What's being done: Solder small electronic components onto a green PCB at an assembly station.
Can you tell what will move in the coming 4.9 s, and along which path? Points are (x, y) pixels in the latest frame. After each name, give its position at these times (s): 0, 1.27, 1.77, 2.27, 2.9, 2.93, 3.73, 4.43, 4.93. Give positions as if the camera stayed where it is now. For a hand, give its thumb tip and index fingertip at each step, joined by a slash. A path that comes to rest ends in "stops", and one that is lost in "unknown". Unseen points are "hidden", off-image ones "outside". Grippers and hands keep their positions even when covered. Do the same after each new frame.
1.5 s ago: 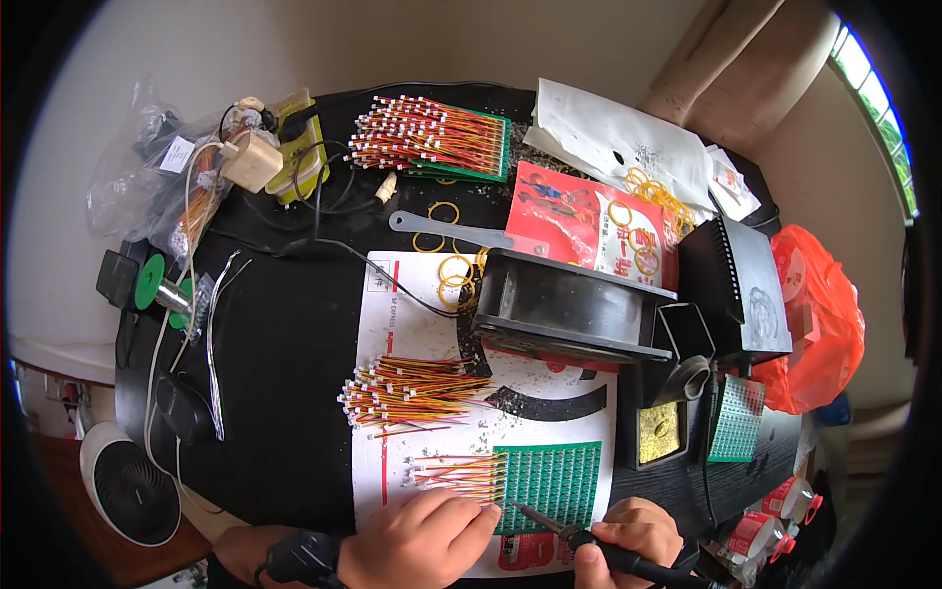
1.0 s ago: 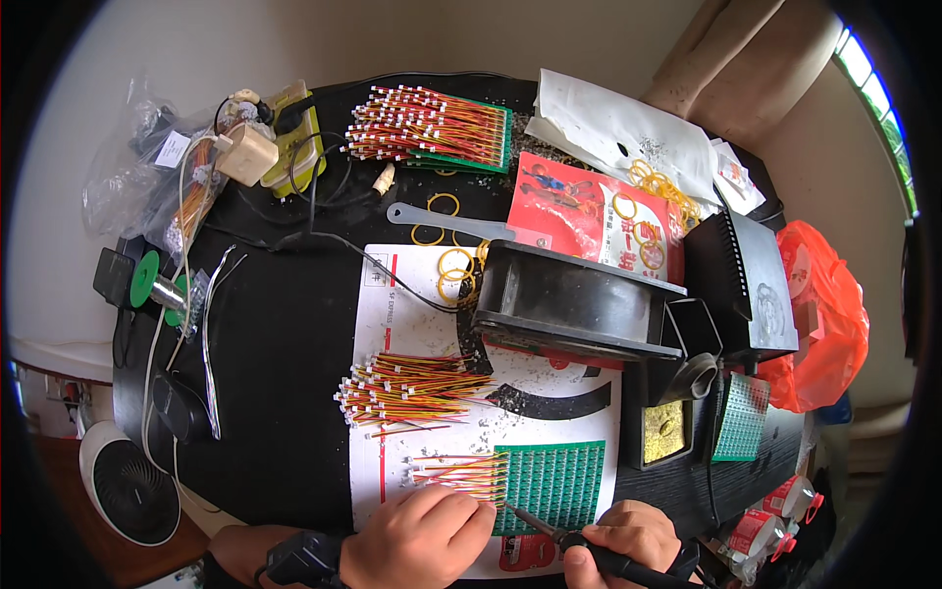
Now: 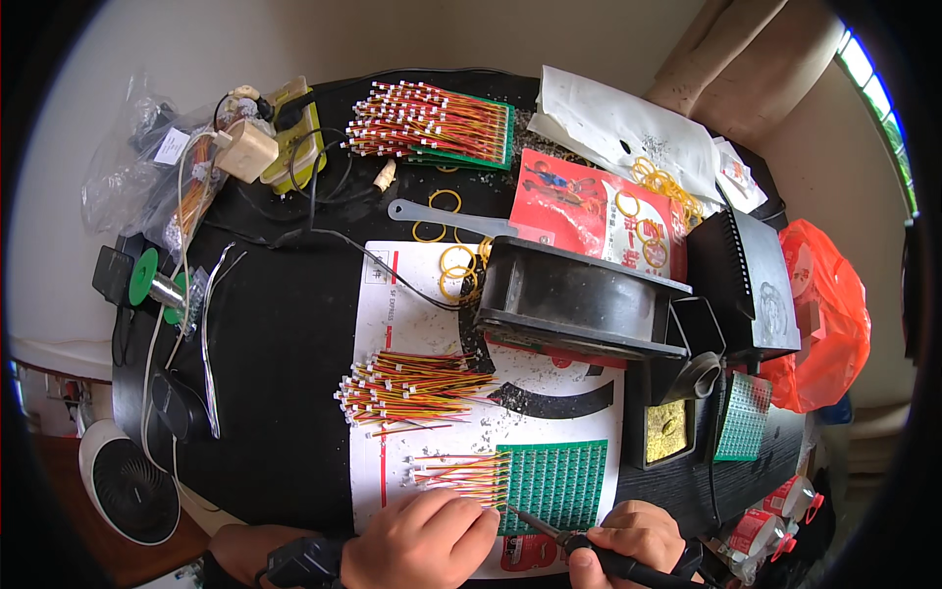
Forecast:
right hand: (581, 541)/(576, 549) (581, 538)/(573, 550) (583, 538)/(573, 555) (578, 538)/(571, 550) (580, 541)/(575, 551) (577, 544)/(575, 552) (573, 545)/(600, 543) (592, 540)/(580, 552) (595, 540)/(584, 552)

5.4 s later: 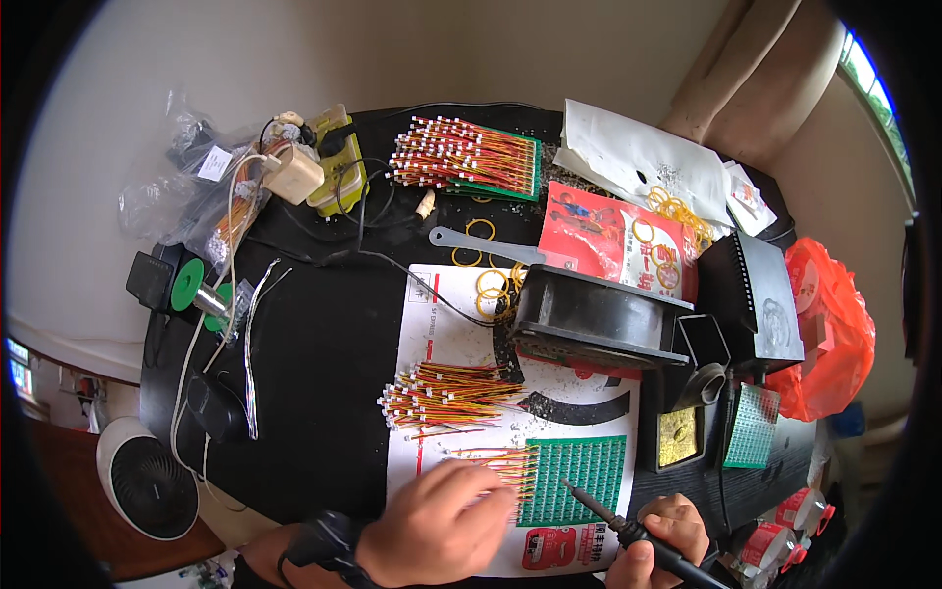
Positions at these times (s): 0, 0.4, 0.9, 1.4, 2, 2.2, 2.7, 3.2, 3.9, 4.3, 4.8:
black soldering iron: (642, 540) (644, 545) (720, 513) (733, 433) (718, 421) (727, 427) (712, 458) (700, 463) (700, 515) (657, 542) (616, 554)
red and yellow wire with white connector: (445, 433) (445, 433) (445, 428) (452, 441) (453, 458) (453, 463) (469, 455) (448, 440) (515, 529) (513, 516) (517, 506)
left hand: (502, 513)/(516, 501) (409, 445)/(411, 445) (413, 436)/(414, 441) (414, 445)/(435, 438) (433, 463)/(440, 461) (450, 464)/(455, 462) (476, 466)/(478, 458) (469, 449)/(462, 450) (503, 532)/(515, 527) (504, 528)/(516, 519) (509, 525)/(517, 511)
right hand: (643, 542)/(640, 543) (642, 541)/(636, 548) (705, 512)/(737, 493) (701, 450)/(738, 430) (692, 445)/(719, 418) (697, 458)/(722, 426) (679, 488)/(711, 454) (669, 491)/(701, 463) (678, 535)/(713, 489) (652, 556)/(662, 519) (607, 555)/(622, 537)

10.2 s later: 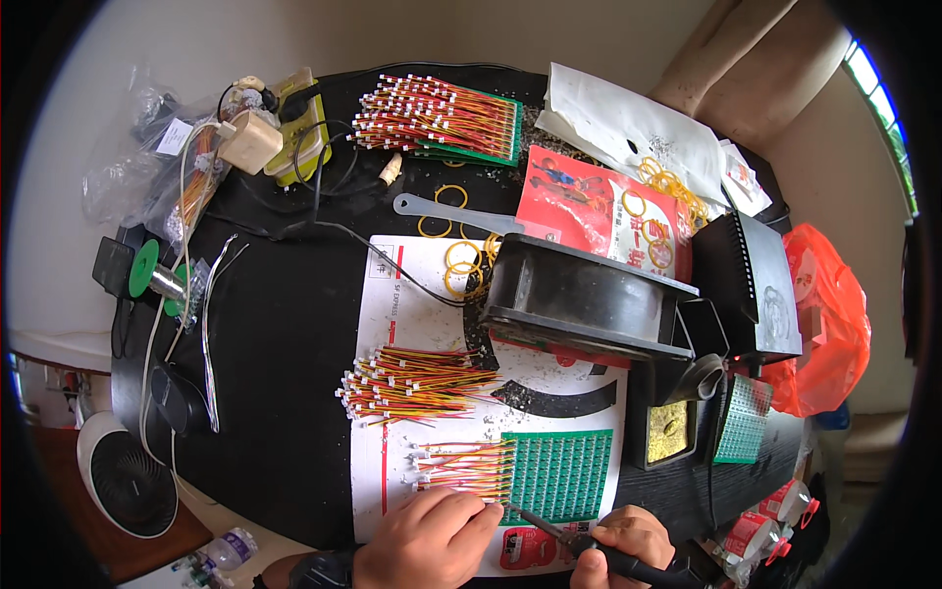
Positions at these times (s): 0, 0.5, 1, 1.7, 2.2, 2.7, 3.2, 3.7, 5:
red and yellow wire with white connector: (496, 505) (497, 504) (454, 515) (454, 515) hidden hidden hidden hidden hidden
red and yellow wire with white connector: hidden hidden hidden (335, 468) (455, 515) (491, 538) (493, 513) (500, 510) (502, 513)
left hand: (486, 522)/(494, 512) (484, 520)/(493, 510) (394, 477)/(401, 472) (308, 475)/(315, 478) (450, 516)/(448, 510) (471, 532)/(483, 527) (481, 529)/(488, 520) (487, 528)/(493, 515) (488, 528)/(493, 518)

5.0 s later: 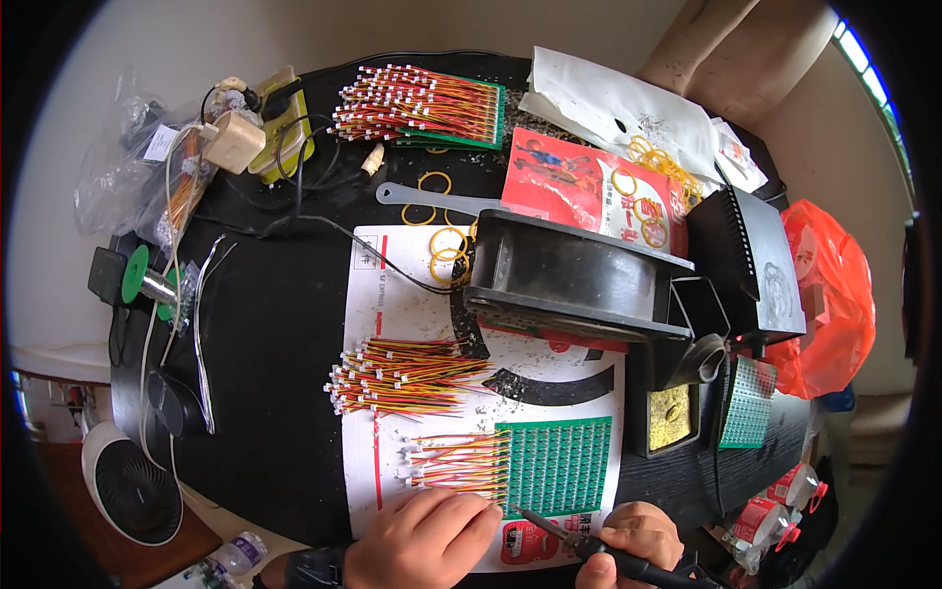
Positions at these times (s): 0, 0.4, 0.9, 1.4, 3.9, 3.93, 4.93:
red and yellow wire with white connector: (495, 507) (491, 507) (489, 507) (489, 506) (450, 514) stops
left hand: (482, 523)/(486, 512) (480, 521)/(483, 515) (478, 528)/(485, 516) (479, 531)/(486, 514) (439, 497)/(447, 490) (427, 484)/(431, 477) (361, 417)/(365, 408)
right hand: (589, 552)/(606, 535) (583, 548)/(601, 536) (578, 549)/(595, 535) (580, 550)/(595, 535) (596, 550)/(608, 537) (596, 550)/(607, 537) (603, 538)/(608, 530)

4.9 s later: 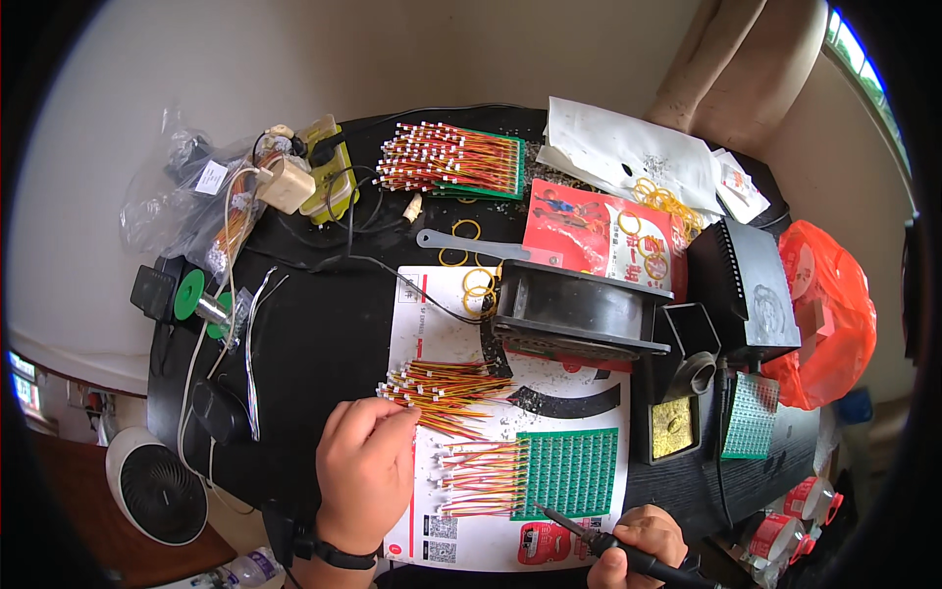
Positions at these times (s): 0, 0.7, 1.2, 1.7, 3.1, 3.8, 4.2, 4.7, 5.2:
red and yellow wire with white connector: (439, 426) (441, 509) (461, 511) (489, 528) (517, 515) stops
left hand: (408, 427)/(413, 418) (422, 498)/(423, 501) (453, 507)/(446, 500) (487, 523)/(488, 518) (502, 533)/(512, 521) stops
right hand: (618, 539)/(622, 530) (615, 547)/(630, 536) (600, 546)/(609, 536) (608, 550)/(621, 539) (597, 550)/(610, 542) (595, 549)/(607, 537) (607, 552)/(614, 537) (594, 550)/(610, 542) (600, 558)/(609, 548)

